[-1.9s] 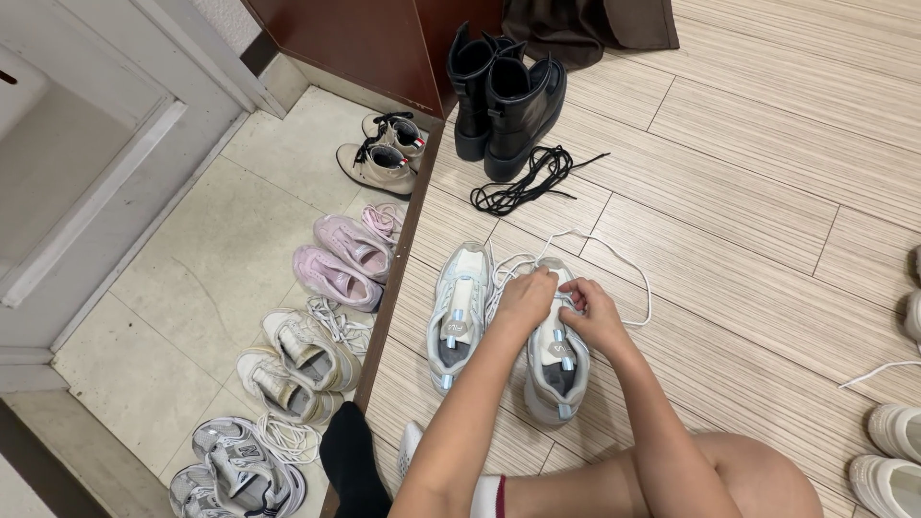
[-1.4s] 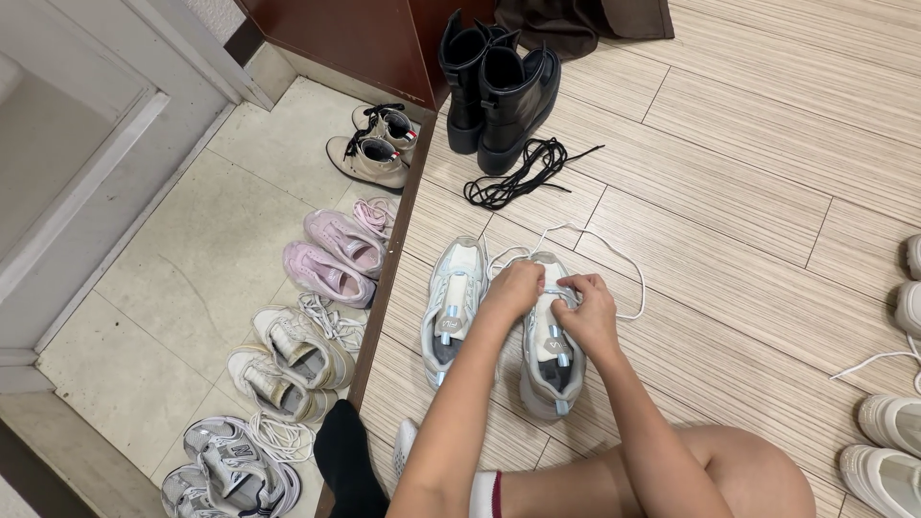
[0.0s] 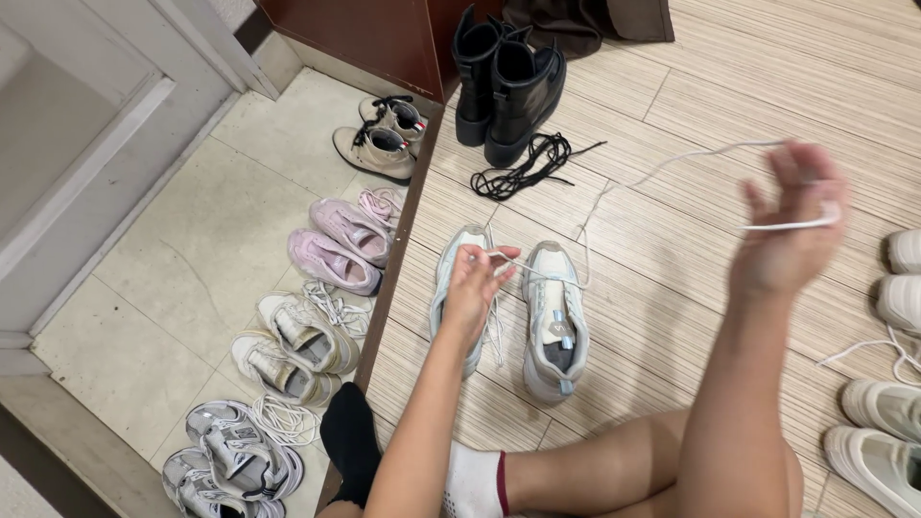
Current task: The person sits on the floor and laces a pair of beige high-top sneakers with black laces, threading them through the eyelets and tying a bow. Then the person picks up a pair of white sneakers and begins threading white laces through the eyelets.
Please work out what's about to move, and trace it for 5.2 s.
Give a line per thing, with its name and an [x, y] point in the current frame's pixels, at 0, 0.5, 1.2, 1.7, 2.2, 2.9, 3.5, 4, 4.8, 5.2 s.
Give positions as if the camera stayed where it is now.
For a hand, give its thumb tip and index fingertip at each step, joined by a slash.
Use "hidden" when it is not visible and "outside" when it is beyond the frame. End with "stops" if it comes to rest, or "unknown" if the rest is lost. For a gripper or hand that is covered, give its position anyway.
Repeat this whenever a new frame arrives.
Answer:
white shoelace: [590, 223] [580, 271] [467, 273] [498, 288] [503, 284] [503, 280] [528, 288] [710, 77] [837, 8] outside
white sneaker with light blue tabs: [554, 322] [552, 322] [556, 322] [564, 348] [564, 348] [564, 348] [552, 324] [564, 341] [567, 355] [567, 356]
left hand: [486, 255]/[488, 258] [472, 201]/[473, 197] [105, 202]/[99, 205] [590, 275]/[592, 270] [607, 275]/[606, 270] [605, 262]/[601, 246] [751, 131]/[729, 145] [733, 100]/[714, 118] [850, 62]/[807, 105] [837, 57]/[796, 98]
right hand: [816, 182]/[800, 159] [565, 325]/[585, 313] [578, 309]/[591, 311] [592, 268]/[580, 275] [582, 283]/[566, 285] [570, 315]/[588, 270] [532, 326]/[568, 293] [570, 288]/[583, 270] [557, 274]/[574, 262] [559, 280]/[578, 265]

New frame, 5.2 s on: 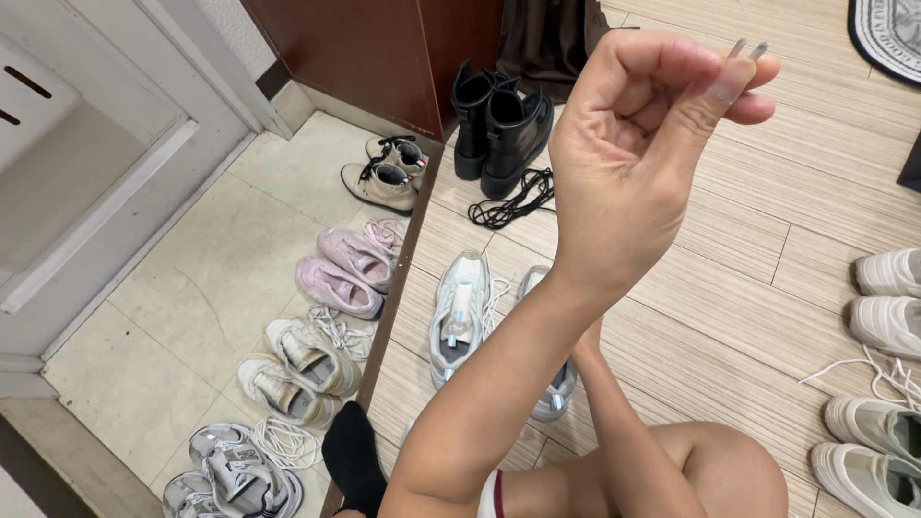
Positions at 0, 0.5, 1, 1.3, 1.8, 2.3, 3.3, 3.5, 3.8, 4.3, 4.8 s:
white shoelace: [748, 52] [738, 72] [533, 295] [550, 319] [551, 323] [556, 319] [545, 290] [546, 287] [544, 291] [541, 290] [535, 292]
white sneaker with light blue tabs: [555, 371] [554, 368] [540, 338] [540, 338] [540, 338] [538, 333] [531, 330] stops
left hand: [722, 102]/[699, 131] [709, 110]/[687, 136] [448, 245]/[442, 242] [530, 310]/[526, 307] [522, 315]/[517, 310] [520, 332]/[511, 308] [547, 322]/[540, 317] [546, 318]/[543, 311] [533, 319]/[527, 313] [520, 308]/[513, 289] [507, 311]/[513, 296]
right hand: [546, 298]/[565, 285] [551, 298]/[569, 274] [598, 319]/[593, 318] [562, 339]/[559, 310] [589, 302]/[576, 309] [591, 305]/[581, 298] [557, 293]/[551, 290] [559, 289]/[554, 283] [552, 290]/[551, 286] [534, 307]/[536, 304] [536, 300]/[539, 298]

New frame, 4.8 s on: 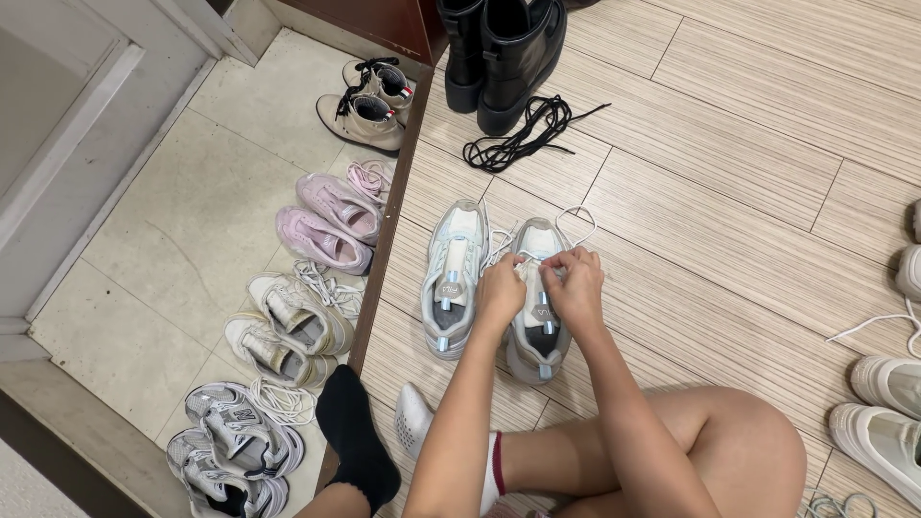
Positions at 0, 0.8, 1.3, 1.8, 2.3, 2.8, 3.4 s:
left hand: [513, 278]/[520, 260] [525, 270]/[522, 261] [525, 270]/[521, 263] [532, 295]/[527, 269] [524, 299]/[524, 271] [525, 298]/[524, 270] [528, 265]/[521, 267]

